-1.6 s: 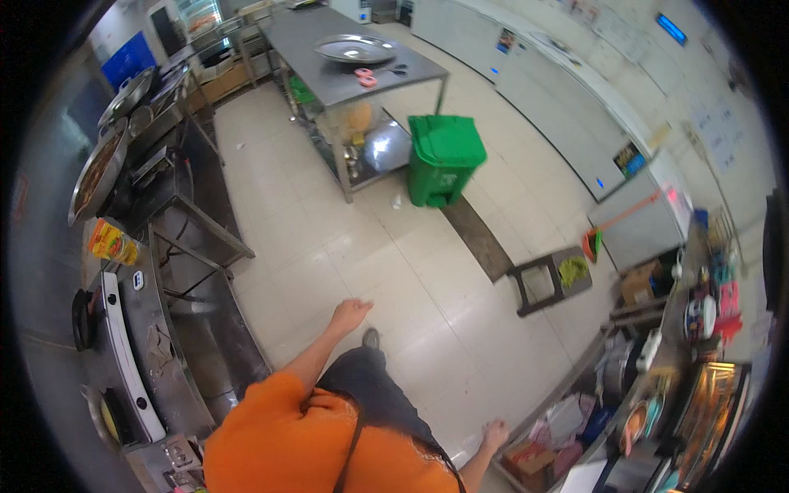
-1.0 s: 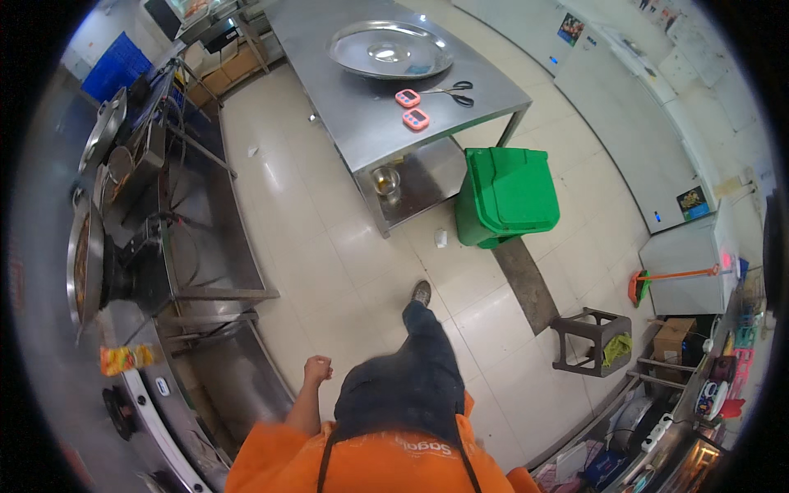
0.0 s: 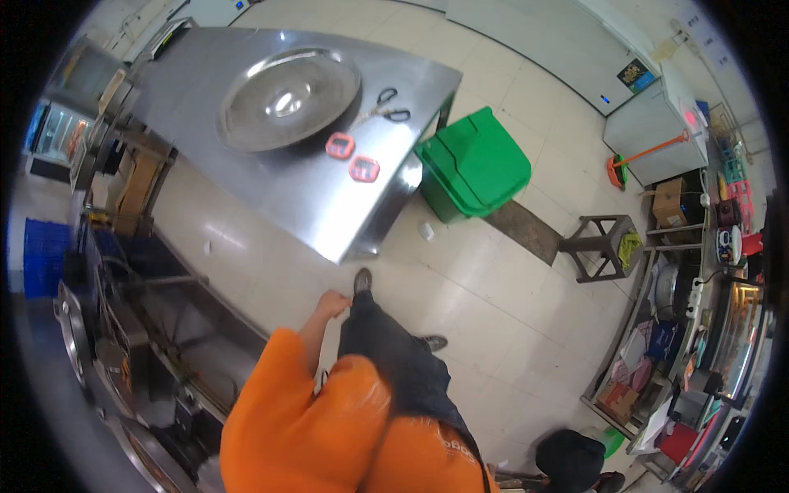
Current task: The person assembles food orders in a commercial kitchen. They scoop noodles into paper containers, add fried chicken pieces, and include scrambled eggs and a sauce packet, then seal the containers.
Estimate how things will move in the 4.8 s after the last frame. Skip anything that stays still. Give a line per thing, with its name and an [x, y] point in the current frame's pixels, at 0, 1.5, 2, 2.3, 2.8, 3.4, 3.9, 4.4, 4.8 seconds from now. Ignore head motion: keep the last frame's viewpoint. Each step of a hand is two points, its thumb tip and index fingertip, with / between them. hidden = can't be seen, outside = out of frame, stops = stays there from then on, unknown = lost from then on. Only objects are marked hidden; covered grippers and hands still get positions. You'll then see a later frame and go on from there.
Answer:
left hand: [348, 303]/[346, 306] [470, 336]/[465, 333] [586, 388]/[581, 385] [610, 442]/[607, 441] [629, 440]/[627, 438] [625, 449]/[627, 447] stops
right hand: [461, 431]/[462, 430] [494, 458]/[489, 455] [481, 474]/[477, 470] [494, 485]/[491, 483] outside outside [545, 488]/[539, 489] outside/[556, 492] [553, 492]/[550, 491]

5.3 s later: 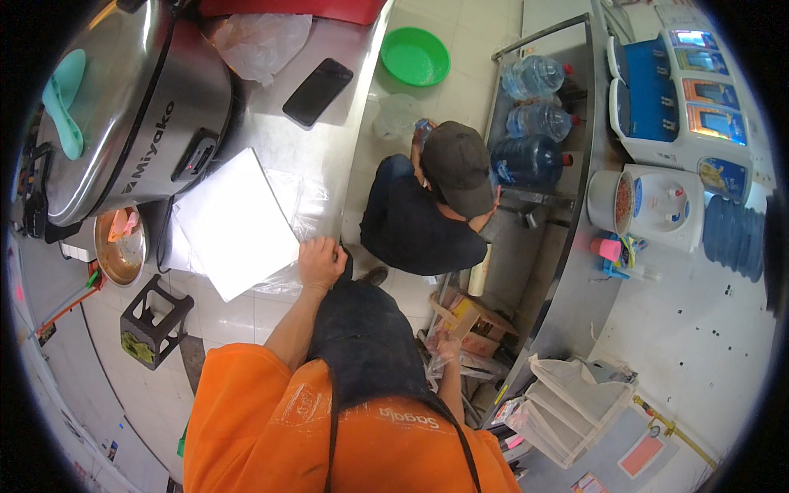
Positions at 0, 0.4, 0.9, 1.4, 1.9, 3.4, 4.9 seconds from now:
right hand: [437, 331]/[435, 332] [434, 331]/[433, 333] [488, 287]/[455, 263] [428, 342]/[430, 340] [440, 319]/[437, 322] [432, 327]/[430, 331] [427, 322]/[425, 326]

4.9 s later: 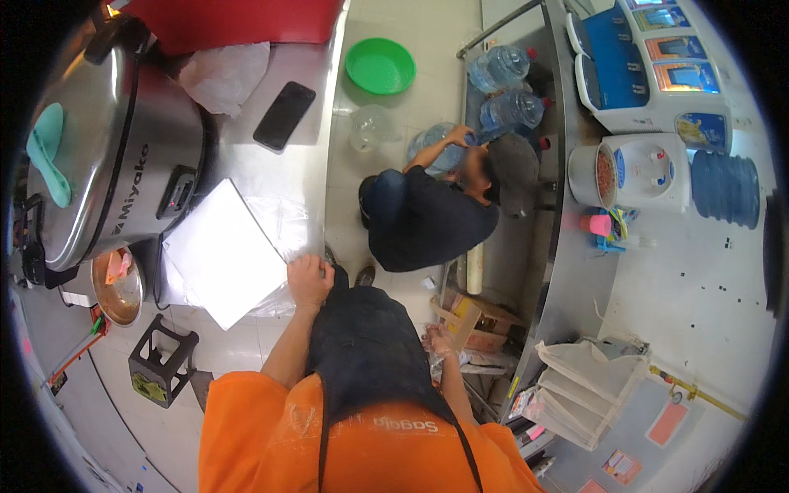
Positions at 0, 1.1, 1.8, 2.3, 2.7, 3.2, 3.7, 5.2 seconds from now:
left hand: [326, 263]/[320, 267] [318, 261]/[309, 269] [290, 81]/[291, 92] outside outside unknown
right hand: [427, 326]/[426, 330] [368, 165]/[369, 168] [395, 65]/[392, 71] [412, 47]/[411, 54] [434, 37]/[432, 42] outside outside outside

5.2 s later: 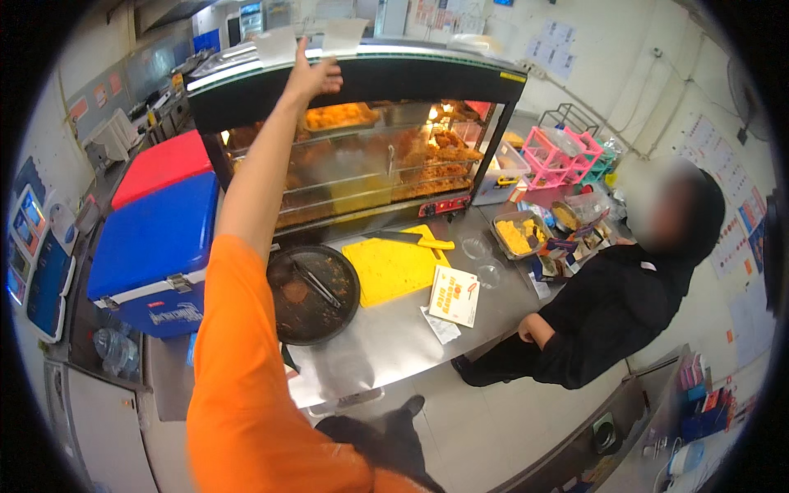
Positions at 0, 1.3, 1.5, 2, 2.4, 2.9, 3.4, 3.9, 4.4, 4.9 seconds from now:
white paper order receipt: hidden hidden hidden [427, 326] [497, 325] [537, 284] [575, 272] [592, 265] [606, 250] [597, 260]
white paper order receipt: hidden hidden [602, 251] [602, 251] [602, 251] [602, 251] [602, 251] [600, 253] [614, 290] [596, 255]
left hand: [333, 55]/[307, 42] [264, 168]/[256, 169] [297, 196]/[284, 193] [417, 317]/[402, 316] [487, 331]/[477, 325] [531, 298]/[531, 289] [570, 284]/[567, 274] [587, 278]/[582, 268] [609, 259]/[598, 245] [598, 266]/[593, 256]
right hand: [434, 475]/[430, 478] [506, 319]/[504, 324] [524, 318]/[521, 319] [557, 338]/[556, 337] [554, 349]/[551, 351] [564, 348]/[562, 349] [612, 256]/[611, 250] [612, 258]/[602, 253] [618, 262]/[615, 260] [599, 250]/[596, 249]

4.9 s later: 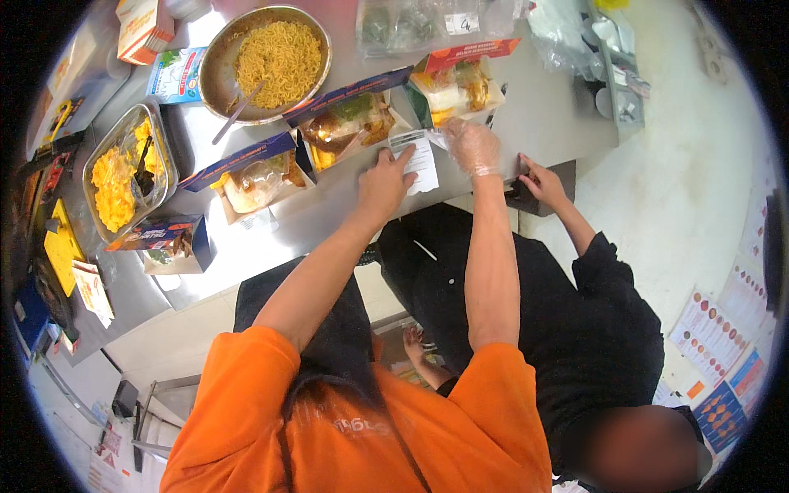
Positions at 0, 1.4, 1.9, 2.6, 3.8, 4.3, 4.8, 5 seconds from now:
cream and orange printed paper food box: [92, 291] [92, 291] [92, 291] [92, 291] [92, 291] [108, 269] [98, 269] [64, 308]
white paper order receipt: [415, 163] [434, 49] [434, 49] hidden hidden hidden hidden hidden
white paper order receipt: [439, 138] [403, 130] [158, 361] [86, 344] hidden hidden hidden hidden
filled food box with red lid: [457, 86] outside stops
left hand: [411, 178]/[411, 145] [391, 164]/[389, 147] [151, 369]/[156, 360] [91, 360]/[87, 346] unknown
right hand: [447, 132]/[447, 125] [409, 148]/[420, 142] [146, 372]/[147, 356] [82, 358]/[78, 344] [94, 326]/[99, 326] [113, 312]/[126, 308] [94, 292]/[98, 281] [70, 337]/[67, 318]

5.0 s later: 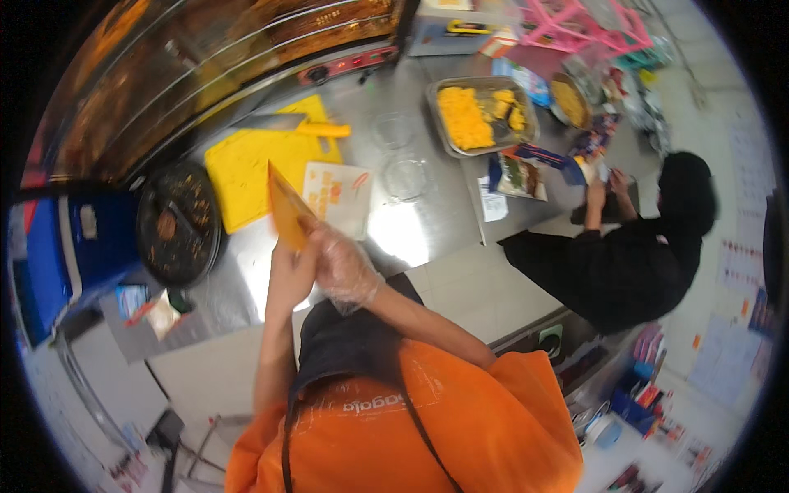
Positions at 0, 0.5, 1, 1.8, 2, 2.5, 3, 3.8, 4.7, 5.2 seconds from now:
cream and orange printed paper food box: [290, 210] [369, 209] [447, 189] [417, 264] [409, 237] [384, 290] [358, 262] stops
steel bowl of noodles: [568, 101] [568, 101] [568, 101] [585, 89] [572, 122] [460, 230] [455, 228] [459, 225] [446, 216] [443, 215]
metal fork: hidden hidden hidden [592, 126] [595, 177] [478, 261] [466, 258] [483, 274] [467, 220] [479, 244]
left hand: [306, 233]/[296, 219] [311, 235]/[309, 210] [403, 237]/[404, 232] [387, 264]/[381, 259] [376, 244]/[370, 238] [352, 291]/[343, 280] [345, 264]/[318, 260] [443, 249]/[420, 231] [425, 238]/[405, 217] [417, 233]/[399, 215]
right hand: [304, 247]/[308, 218] [337, 271]/[344, 227] [468, 238]/[468, 227] [590, 126]/[583, 129] [593, 161]/[583, 157] [487, 244]/[489, 250] [469, 243]/[484, 243] [495, 281]/[503, 286] [466, 216]/[472, 219] [491, 240]/[498, 243]

